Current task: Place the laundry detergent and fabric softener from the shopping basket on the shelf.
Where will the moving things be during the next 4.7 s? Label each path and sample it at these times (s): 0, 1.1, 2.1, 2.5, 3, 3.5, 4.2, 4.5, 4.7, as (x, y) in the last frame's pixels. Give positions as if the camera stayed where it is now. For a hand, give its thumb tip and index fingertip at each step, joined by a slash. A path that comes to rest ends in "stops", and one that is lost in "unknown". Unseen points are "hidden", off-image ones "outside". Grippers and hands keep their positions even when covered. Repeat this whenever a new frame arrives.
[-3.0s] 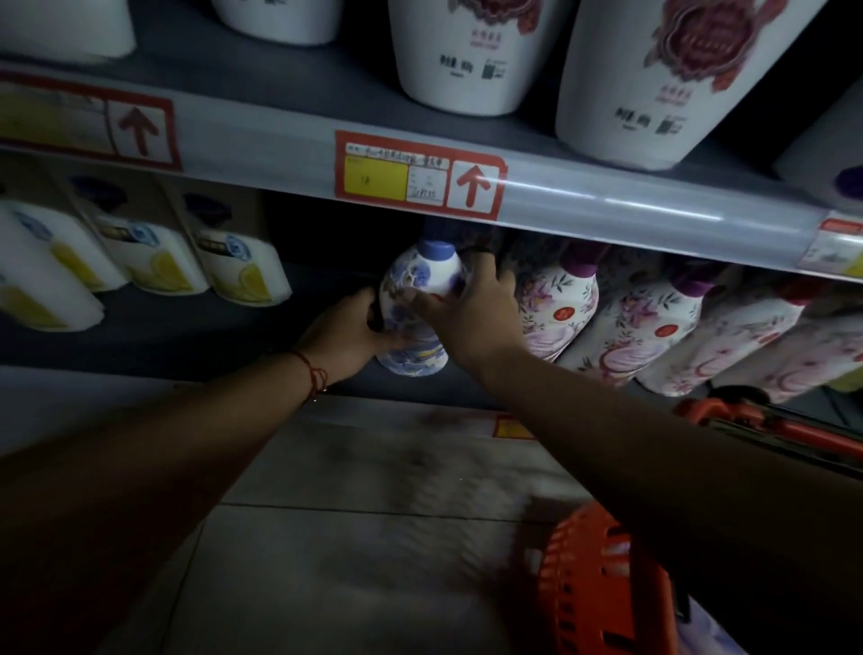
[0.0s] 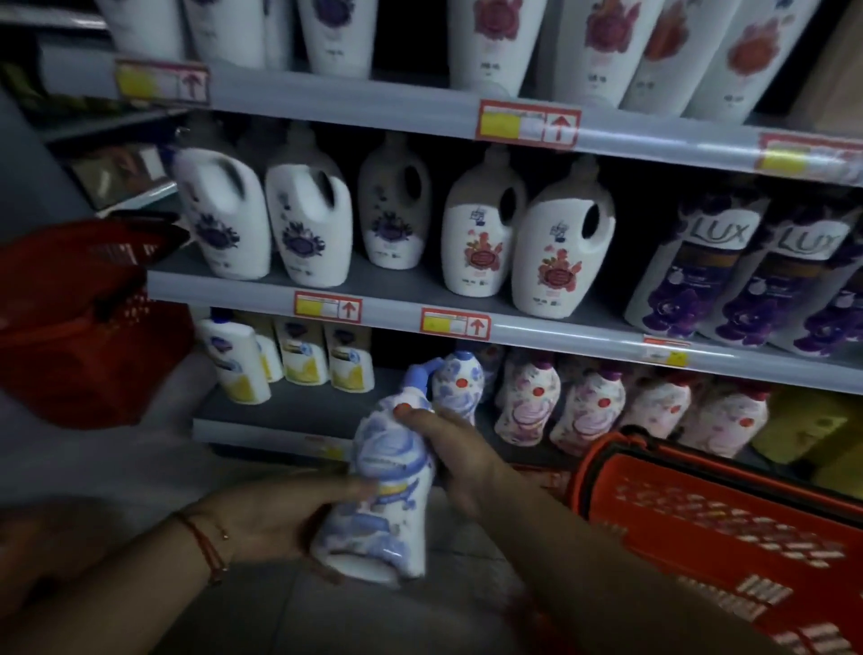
blue floral pump bottle: (386, 483) (394, 367) (394, 376) stops
white Safeguard lemon bottle: hidden hidden hidden (734, 654) outside (743, 628) (823, 543) (730, 523) (723, 527)
left hand: (368, 480)/(383, 479) (411, 392)/(382, 372) (409, 417)/(404, 410) (655, 484)/(650, 443) (631, 575)/(626, 553) (646, 558)/(645, 543) (610, 411)/(621, 446) (579, 448)/(605, 469) (595, 467)/(586, 489)
right hand: (391, 416)/(392, 421) (379, 380)/(385, 378) (427, 395)/(430, 386) (664, 525)/(671, 514) outside/(765, 621) (748, 645)/outside outside (804, 438)/(740, 455) (859, 407)/(719, 422)

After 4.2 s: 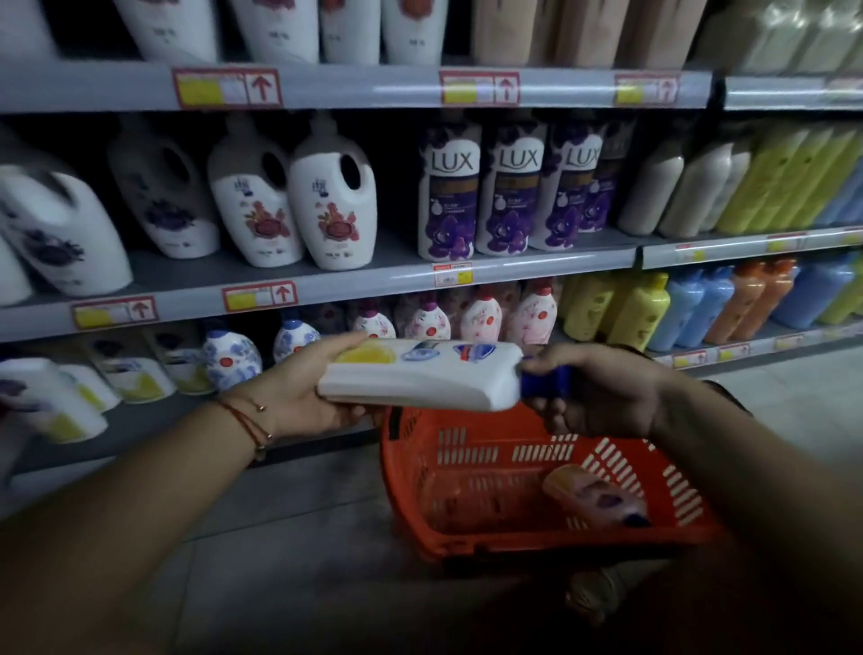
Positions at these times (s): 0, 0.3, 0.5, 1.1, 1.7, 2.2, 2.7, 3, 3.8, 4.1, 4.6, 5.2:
white Safeguard lemon bottle: (431, 374) (409, 385) (394, 387) (192, 459) (129, 393) (133, 373) (127, 375) (122, 380) stops
white Safeguard lemon bottle: (595, 497) (595, 497) (595, 497) (595, 497) (595, 497) (595, 497) (595, 497) (595, 497) (595, 497) (595, 497) (579, 484) (552, 475)
left hand: (370, 333)/(385, 359) (345, 370)/(373, 381) (340, 379)/(361, 402) (206, 442)/(228, 437) (145, 390)/(136, 376) (152, 386)/(127, 385) (126, 404)/(108, 389) (130, 407)/(113, 395) (372, 391)/(365, 371) (485, 441)/(481, 425) (466, 437)/(461, 429) (472, 418)/(465, 410)
right hand: (518, 378)/(515, 376) (501, 311)/(481, 338) (522, 278)/(463, 318) (176, 419)/(191, 420) (120, 387)/(124, 387) (136, 395)/(141, 374) (123, 415)/(135, 380) (128, 418)/(132, 389) (422, 413)/(414, 411) (572, 466)/(572, 471) (583, 494)/(610, 496) (552, 484)/(565, 480)

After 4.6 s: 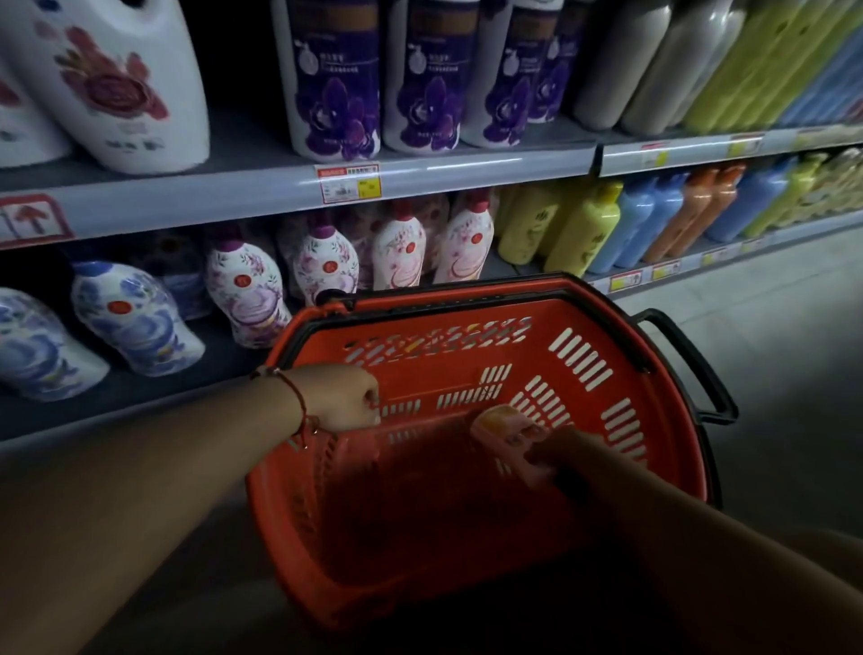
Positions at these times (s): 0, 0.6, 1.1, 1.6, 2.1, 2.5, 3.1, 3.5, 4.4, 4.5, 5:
white Safeguard lemon bottle: (516, 440) (489, 445) (410, 361) (190, 312) outside outside outside outside outside stops
left hand: (382, 414)/(377, 399) (389, 389)/(381, 374) (356, 287)/(350, 306) (88, 278)/(153, 288) outside outside outside outside outside outside outside
right hand: (521, 454)/(548, 447) (489, 458)/(502, 444) (461, 359)/(454, 371) (391, 202)/(304, 276) outside outside outside outside outside outside outside

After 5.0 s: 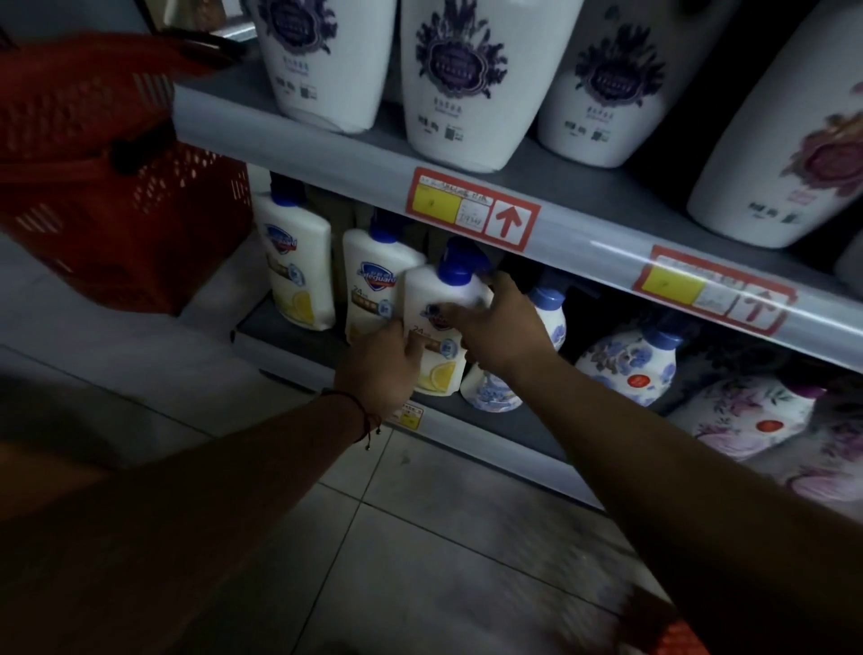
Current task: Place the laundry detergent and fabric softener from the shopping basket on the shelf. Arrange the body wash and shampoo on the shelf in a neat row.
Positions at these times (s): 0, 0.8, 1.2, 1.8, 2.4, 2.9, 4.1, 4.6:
white Safeguard lemon bottle: (442, 327) (755, 484) hidden hidden hidden hidden hidden hidden
red shopping basket with black handles: (681, 640) (681, 640) outside outside outside outside outside outside
left hand: (420, 335)/(414, 348) outside outside outside outside outside outside outside
right hand: (440, 304)/(477, 277) outside outside outside outside outside outside outside

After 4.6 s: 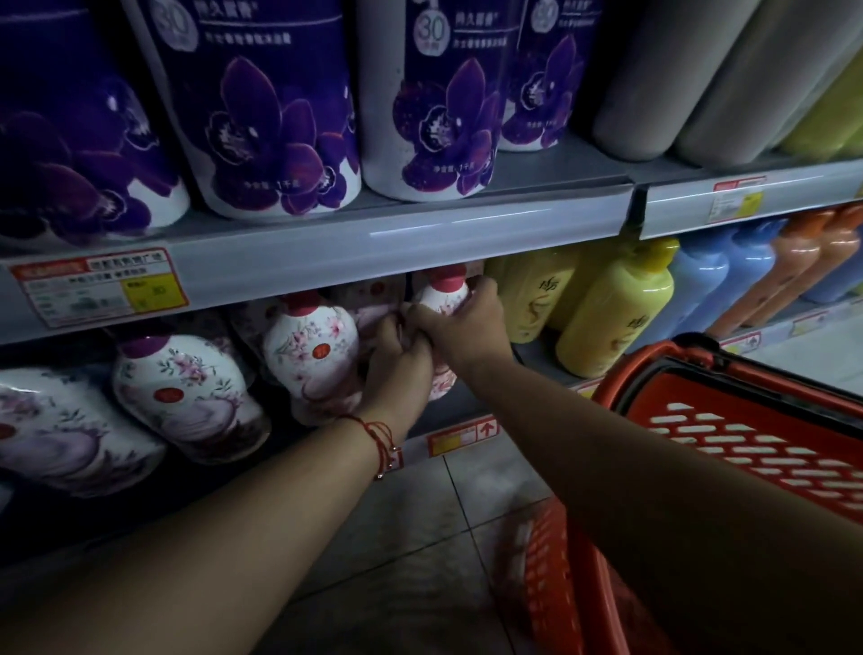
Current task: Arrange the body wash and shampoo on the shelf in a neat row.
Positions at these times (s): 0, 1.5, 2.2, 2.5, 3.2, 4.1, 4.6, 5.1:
pink floral bottle with red cap: (438, 331) (477, 328) (482, 323) (482, 322) (475, 320) (473, 329) stops
pink floral bottle with red cap: (313, 358) (313, 354) (339, 349) (363, 340) (399, 335) (394, 347) stops
floral bottle with purple cap: (191, 398) (191, 398) (191, 398) (191, 398) (191, 398) (191, 398) (189, 394) (221, 385)
left hand: (420, 313)/(414, 307) (355, 367)/(299, 381) (369, 368)/(331, 364) (396, 364)/(349, 355) (420, 364)/(384, 358) (276, 423)/(271, 442) (211, 415)/(181, 398) (230, 410)/(210, 397)
right hand: (404, 310)/(457, 294) (492, 345)/(530, 308) (445, 371)/(496, 335) (447, 362)/(497, 341) (445, 360)/(488, 340) (365, 426)/(381, 429) (211, 424)/(246, 394) (230, 416)/(248, 379)

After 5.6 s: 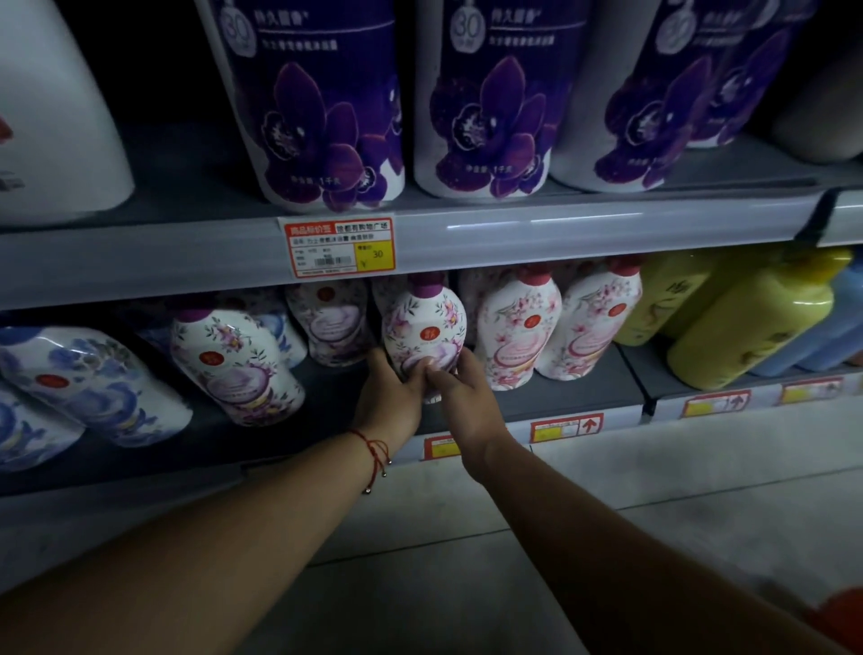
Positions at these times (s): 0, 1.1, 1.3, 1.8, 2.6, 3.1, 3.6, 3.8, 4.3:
blue floral pump bottle: (97, 385) (97, 385) (97, 385) (97, 385) (97, 385) (97, 385) (89, 381) (90, 379) (166, 365)
floral bottle with purple cap: (237, 366) (237, 366) (237, 366) (264, 360) (336, 346) (336, 354) stops
left hand: (424, 357)/(397, 349) (344, 387)/(338, 423) (249, 390)/(225, 419) (265, 377)/(240, 367) (340, 361)/(309, 342) (262, 381)/(269, 379) (107, 404)/(104, 383) (98, 404)/(107, 388) (183, 392)/(165, 386)
right hand: (430, 370)/(432, 347) (399, 400)/(410, 392) (295, 412)/(333, 385) (257, 401)/(263, 364) (337, 387)/(331, 356) (342, 400)/(338, 390) (112, 428)/(135, 390) (90, 431)/(134, 381) (171, 422)/(184, 376)

